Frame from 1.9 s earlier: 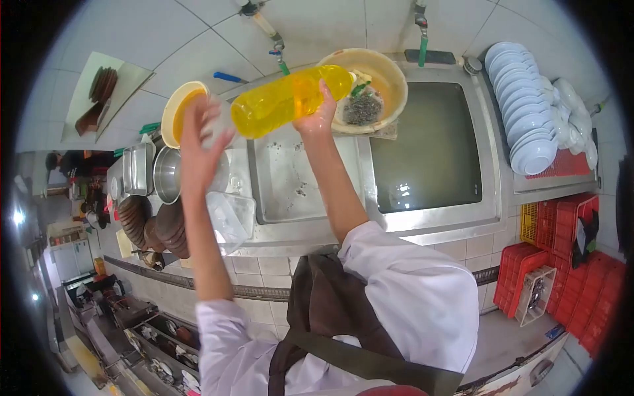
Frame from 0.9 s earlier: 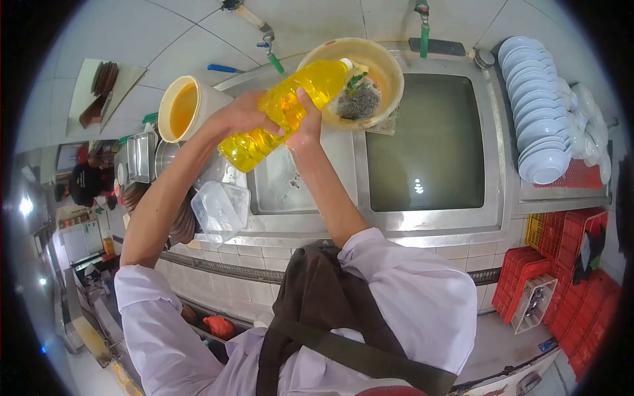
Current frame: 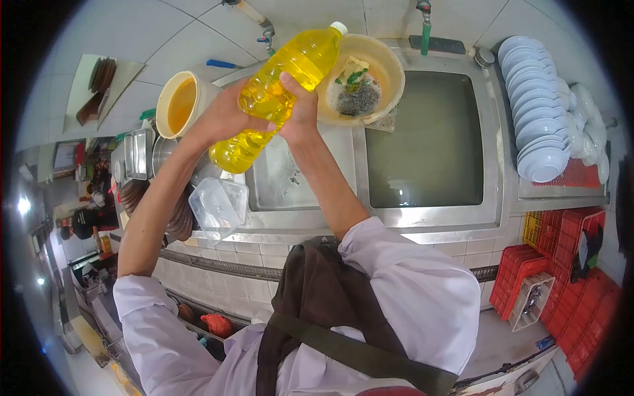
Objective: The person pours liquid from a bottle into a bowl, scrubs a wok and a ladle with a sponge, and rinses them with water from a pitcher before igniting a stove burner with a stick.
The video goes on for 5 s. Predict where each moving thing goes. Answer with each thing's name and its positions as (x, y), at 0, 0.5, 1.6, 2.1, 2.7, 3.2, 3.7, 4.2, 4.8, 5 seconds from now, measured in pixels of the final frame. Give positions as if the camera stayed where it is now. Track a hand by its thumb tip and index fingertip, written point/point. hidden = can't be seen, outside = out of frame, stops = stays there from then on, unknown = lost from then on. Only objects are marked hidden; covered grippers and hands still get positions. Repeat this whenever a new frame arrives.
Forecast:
bottle of yellow dish soap: (276, 96) (282, 109) (283, 118) (279, 122) (278, 123) (259, 108) (194, 163) (201, 163) stops
left hand: (269, 122)/(268, 85) (300, 100)/(294, 91) (295, 109)/(280, 101) (293, 111)/(278, 104) (291, 111)/(276, 103) (258, 119)/(248, 97) (193, 160)/(181, 159) (204, 158)/(184, 164) (321, 114)/(310, 115) (346, 107)/(345, 102)
right hand: (283, 74)/(286, 63) (299, 83)/(293, 75) (299, 90)/(290, 84) (293, 93)/(289, 86) (294, 93)/(288, 87) (248, 107)/(263, 80) (200, 166)/(199, 144) (396, 35)/(410, 21) (419, 8)/(416, 1) (425, 8)/(417, 3)

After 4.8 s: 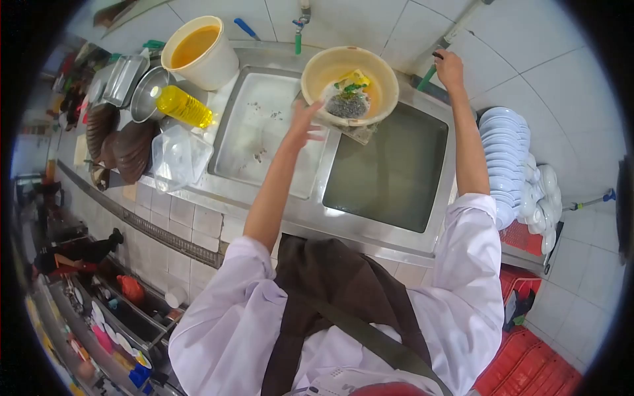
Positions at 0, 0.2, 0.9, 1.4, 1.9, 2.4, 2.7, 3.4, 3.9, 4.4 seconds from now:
beige plastic bowl: (350, 86) (356, 88) (408, 120) (420, 128) (416, 124) (416, 123) (415, 128) (416, 127) (415, 134) (419, 130)
steel wool scourer: (347, 106) (347, 106) (396, 130) (416, 141) (404, 140) (399, 129) (400, 134) (411, 136) (415, 136) (417, 135)
yellow-green sponge: (352, 83) (352, 83) (400, 117) (422, 125) (411, 118) hidden hidden hidden hidden hidden
left hand: (318, 102)/(304, 101) (338, 107)/(338, 103) (392, 132)/(391, 124) (406, 144)/(406, 138) (400, 145)/(401, 141) (401, 145)/(401, 139) (398, 147)/(397, 139) (393, 141)/(390, 128) (290, 142)/(299, 132) (145, 112)/(150, 117)
right hand: (436, 55)/(436, 49) (441, 57)/(437, 50) (438, 56)/(436, 51) (437, 97)/(438, 94) (402, 140)/(403, 121) (403, 133)/(401, 116) (403, 139)/(400, 129) (429, 123)/(438, 118) (430, 154)/(430, 150) (430, 150)/(428, 145)

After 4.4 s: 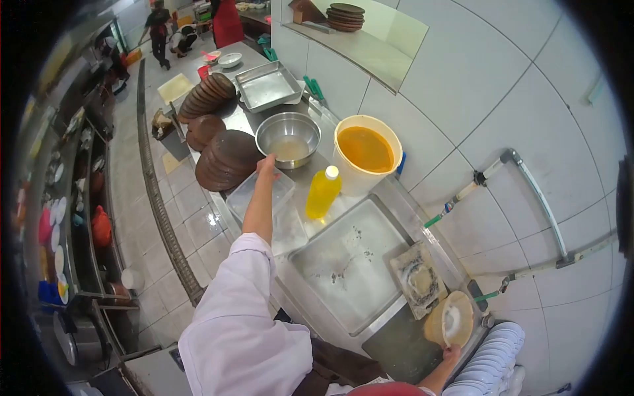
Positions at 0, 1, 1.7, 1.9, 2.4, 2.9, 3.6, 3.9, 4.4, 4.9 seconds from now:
round steel bowl: (288, 140) (265, 141) (318, 266) (346, 272) (368, 279) (381, 256) stops
clear plastic container: (266, 198) (266, 198) (266, 198) (266, 198) (266, 198) (266, 204) (339, 273) (351, 265) stops
clear plastic lid: (286, 230) (286, 230) (286, 230) (286, 230) (286, 230) (286, 230) (286, 230) (286, 230) (312, 267) (351, 293)
left hand: (277, 150)/(272, 156) (234, 148)/(233, 138) (285, 270)/(281, 250) (329, 273)/(333, 256) (333, 276)/(334, 262) (266, 228)/(263, 229) (342, 291)/(342, 289) (330, 250)/(333, 242) (317, 268)/(303, 248) (330, 283)/(335, 279)

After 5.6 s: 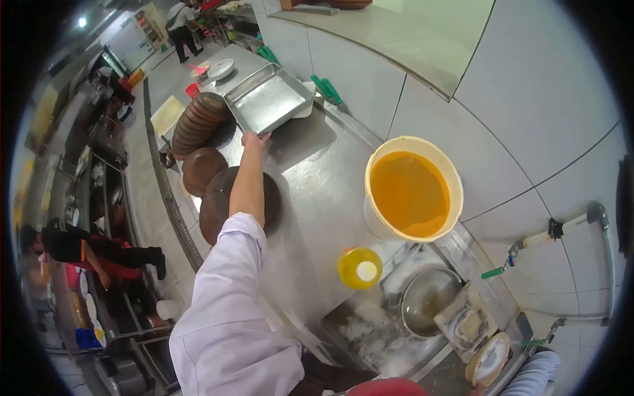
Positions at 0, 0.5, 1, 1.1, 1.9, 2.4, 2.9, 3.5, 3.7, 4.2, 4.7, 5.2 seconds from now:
beige plastic bowl: (489, 359) (487, 356) (487, 347) (487, 347) (488, 346) (483, 338) (480, 357) (453, 393) outside (380, 388) (336, 393) (337, 395)
rectangular steel tray: (267, 100) (206, 138) (289, 388) outside (396, 372) (414, 373) hidden hidden hidden hidden hidden hidden
steel wool scourer: hidden hidden (490, 350) (490, 350) (489, 354) (486, 344) (482, 366) outside outside outside outside outside
left hand: (250, 123)/(250, 122) (189, 191)/(186, 176) (226, 387)/(218, 363) outside/(245, 375) (354, 313)/(349, 300) (369, 342)/(367, 329) (452, 384)/(453, 374) (448, 389)/(453, 383) outside outside outside/(296, 390) outside/(295, 394)
right hand: (481, 379)/(481, 375) (477, 377)/(475, 374) (476, 373)/(479, 367) (479, 373)/(482, 367) (481, 373)/(483, 370) (472, 359)/(474, 357) (469, 385)/(471, 383) outside outside outside/(406, 395) (408, 393)/(416, 380) (552, 334)/(555, 327)

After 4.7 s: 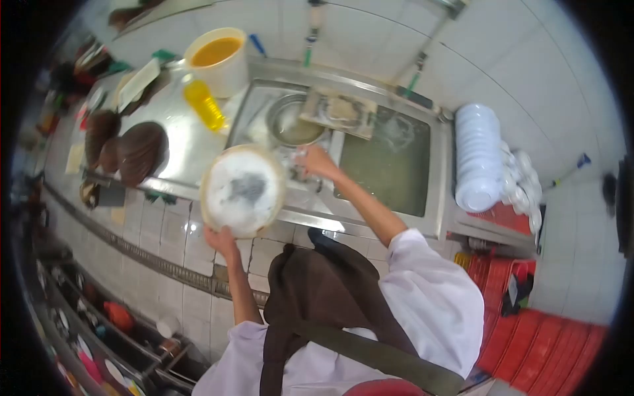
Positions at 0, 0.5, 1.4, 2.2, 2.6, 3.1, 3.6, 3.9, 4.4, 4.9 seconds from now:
beige plastic bowl: (243, 191) (243, 191) (243, 203) (208, 264) (221, 248) stops
metal ladle spatula: hidden hidden hidden hidden hidden (223, 204) (233, 201) (229, 214) (207, 243) (199, 262)
large aluminium wok: (227, 214) (227, 214) (227, 214) (227, 214) (227, 214) (227, 214) (227, 214) (227, 214) (227, 214) (237, 203)
steel wool scourer: (247, 189) (246, 188) (247, 198) (210, 263) (221, 247) stops
tap valve handle: (420, 61) (422, 61) (381, 87) hidden hidden hidden hidden hidden hidden hidden
left hand: (225, 223)/(215, 213) (227, 227)/(216, 217) (218, 242)/(210, 236) (204, 286)/(198, 283) (220, 264)/(215, 263) (222, 263)/(219, 263) (220, 265)/(219, 265) (208, 264)/(203, 266) (211, 250)/(210, 252) (205, 264)/(209, 267)
right hand: (300, 154)/(303, 146) (421, 66)/(418, 60) (260, 183)/(254, 177) (214, 242)/(206, 241) (220, 233)/(216, 233) (226, 216)/(227, 212) (242, 206)/(242, 206) (221, 214)/(222, 214) (207, 228)/(202, 226) (266, 194)/(269, 189)

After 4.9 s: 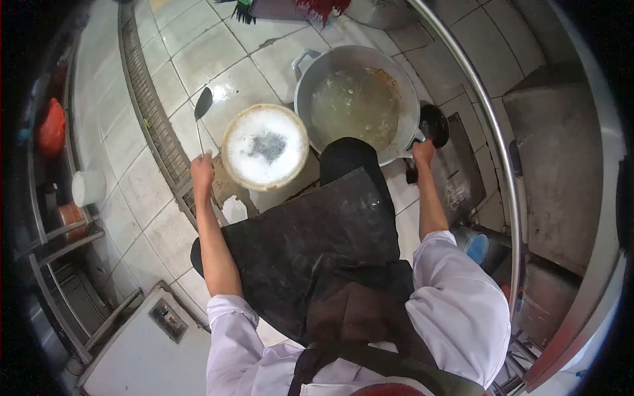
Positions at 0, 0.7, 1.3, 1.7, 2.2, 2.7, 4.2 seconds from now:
beige plastic bowl: (265, 147) (265, 147) (265, 147) (265, 147) (265, 147) (259, 150) (231, 152)
metal ladle spatula: (200, 134) (197, 138) (195, 138) (180, 147) (154, 175) (153, 181) (161, 177)
large aluminium wok: (357, 105) (347, 94) (314, 64) (259, 60) (192, 90) (175, 109) (185, 136)
steel wool scourer: (267, 147) (267, 147) (267, 147) (267, 147) (267, 147) (268, 148) (298, 114)
left hand: (208, 148)/(210, 160) (203, 144)/(211, 150) (203, 142)/(210, 145) (184, 148)/(194, 151) (160, 172)/(168, 175) (157, 181)/(164, 182) (180, 179)/(177, 180)
right hand: (414, 141)/(421, 139) (398, 124)/(399, 128) (363, 26)/(371, 27) (289, 22)/(295, 15) (229, 40)/(222, 30) (237, 139)/(231, 127) (292, 113)/(290, 112)

